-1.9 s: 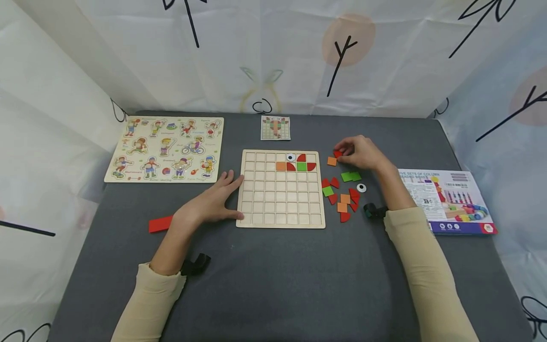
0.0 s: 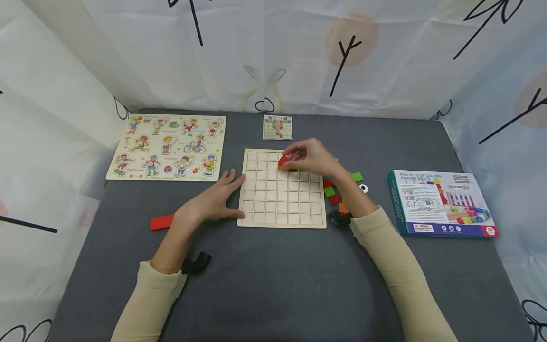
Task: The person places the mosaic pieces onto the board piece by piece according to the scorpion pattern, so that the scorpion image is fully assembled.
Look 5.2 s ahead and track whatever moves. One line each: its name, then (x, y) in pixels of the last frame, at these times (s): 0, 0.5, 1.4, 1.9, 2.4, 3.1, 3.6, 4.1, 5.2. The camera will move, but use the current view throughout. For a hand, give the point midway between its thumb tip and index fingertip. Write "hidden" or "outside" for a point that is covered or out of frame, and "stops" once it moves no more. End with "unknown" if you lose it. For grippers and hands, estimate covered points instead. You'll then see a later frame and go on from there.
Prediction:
red quarter-circle tile: (283, 161) (271, 163) stops
green square tile: (348, 178) (348, 178) (348, 178) (348, 178) (348, 178) (348, 178) (348, 178) (349, 178) (306, 169)
right hand: (283, 162) (270, 164) (274, 167) (294, 167) (325, 165) (334, 173) (337, 180) (344, 181) (304, 171)

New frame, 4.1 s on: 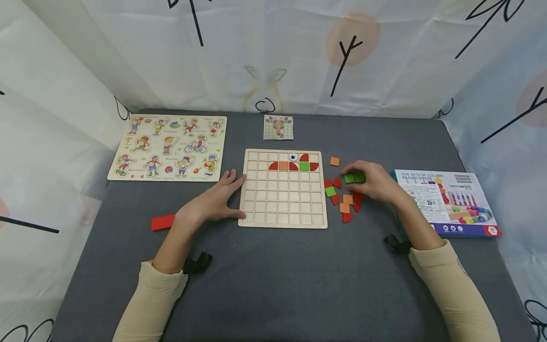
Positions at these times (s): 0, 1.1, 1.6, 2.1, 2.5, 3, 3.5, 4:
green square tile: (350, 178) (306, 169) (272, 165) (263, 164) stops
right hand: (345, 181) (305, 171) (269, 166) (258, 164) (261, 165) (292, 171) (329, 179) (335, 183)

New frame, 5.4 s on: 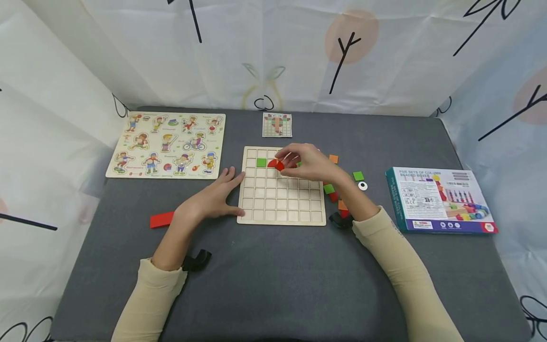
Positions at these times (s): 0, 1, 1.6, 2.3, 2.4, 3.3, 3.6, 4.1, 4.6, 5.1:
red quarter-circle tile: (279, 166) (262, 152) stops
right hand: (278, 166) (258, 151) (260, 156) (284, 170) (293, 172) (349, 196) (348, 196) (353, 189) (354, 191) (352, 195)

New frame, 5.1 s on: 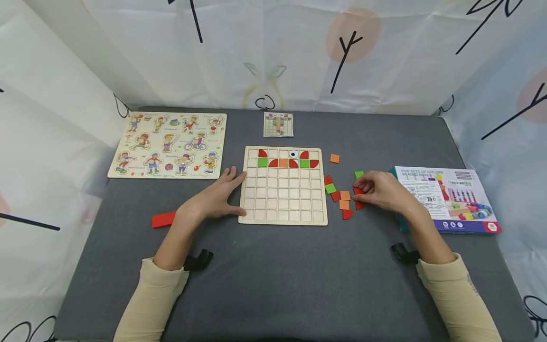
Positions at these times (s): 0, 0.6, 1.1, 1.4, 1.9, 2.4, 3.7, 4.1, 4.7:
red quarter-circle tile: (358, 190) (351, 186) (315, 179) (293, 173) (266, 163) (253, 159) stops
right hand: (353, 194) (348, 189) (312, 183) (292, 175) (264, 164) (251, 157) (250, 162) (259, 162) (297, 170)

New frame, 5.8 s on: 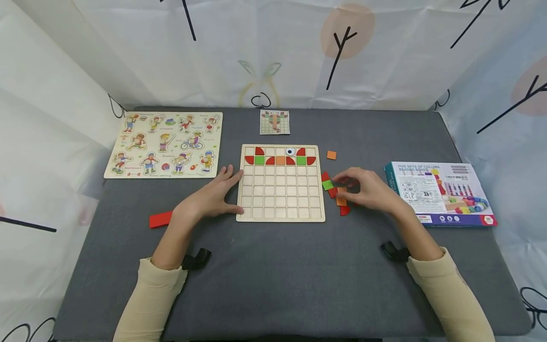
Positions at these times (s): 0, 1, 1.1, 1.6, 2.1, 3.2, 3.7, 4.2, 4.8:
green square tile: (356, 171) (356, 171) (356, 171) (357, 172) (353, 170) (275, 169) (269, 169) stops
right hand: (335, 189) (346, 190) (348, 185) (354, 172) (352, 169) (273, 171) (269, 169) (275, 170) (313, 183)

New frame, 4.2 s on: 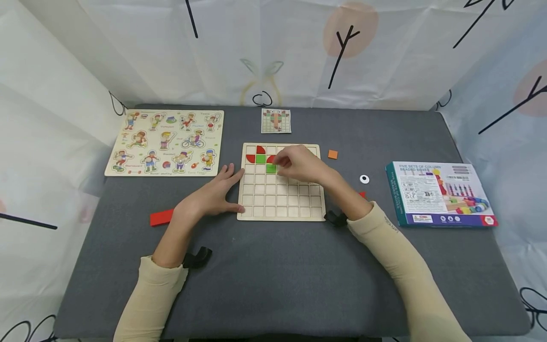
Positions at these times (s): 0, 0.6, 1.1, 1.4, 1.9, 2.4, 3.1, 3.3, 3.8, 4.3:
green square tile: hidden hidden (329, 183) (332, 182) (334, 178) (309, 173) (291, 169) (291, 169) hidden hidden
right hand: (276, 169) (314, 182) (327, 183) (329, 182) (333, 178) (308, 173) (291, 167) (292, 167) (279, 165) (273, 163)

